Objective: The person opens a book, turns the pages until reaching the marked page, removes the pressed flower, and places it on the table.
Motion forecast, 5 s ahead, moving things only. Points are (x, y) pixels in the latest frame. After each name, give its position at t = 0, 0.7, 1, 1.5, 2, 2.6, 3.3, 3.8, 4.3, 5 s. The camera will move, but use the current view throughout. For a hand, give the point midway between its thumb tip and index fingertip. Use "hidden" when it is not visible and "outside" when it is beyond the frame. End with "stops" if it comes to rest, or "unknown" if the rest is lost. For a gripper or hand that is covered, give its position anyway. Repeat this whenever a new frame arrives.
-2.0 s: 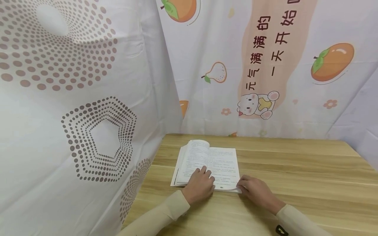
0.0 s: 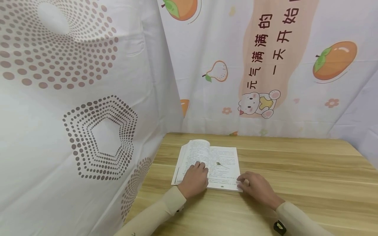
small pressed flower: (220, 165) (220, 165) (220, 165) (219, 164) (220, 163) (220, 162) (223, 162) (226, 161) (233, 159) (247, 158)
right hand: (238, 185) (229, 174) (225, 170) (225, 169) (225, 168) (226, 168) (229, 167) (233, 167) (239, 165) (254, 164)

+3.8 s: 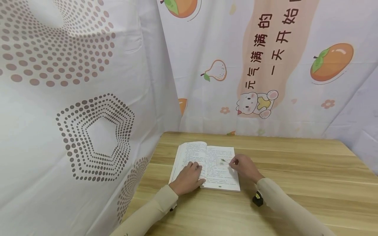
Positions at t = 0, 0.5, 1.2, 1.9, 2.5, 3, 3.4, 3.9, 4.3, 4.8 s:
small pressed flower: (224, 161) (231, 159) (245, 158) (260, 163) (264, 169) stops
left hand: (201, 175) (202, 175) (202, 175) (202, 175) (202, 175) (202, 175) (202, 176) (198, 179) (189, 179) (181, 176)
right hand: (231, 167) (237, 165) (252, 164) (267, 170) (271, 175) (270, 175) (265, 175) (240, 184) (237, 191) (234, 186)

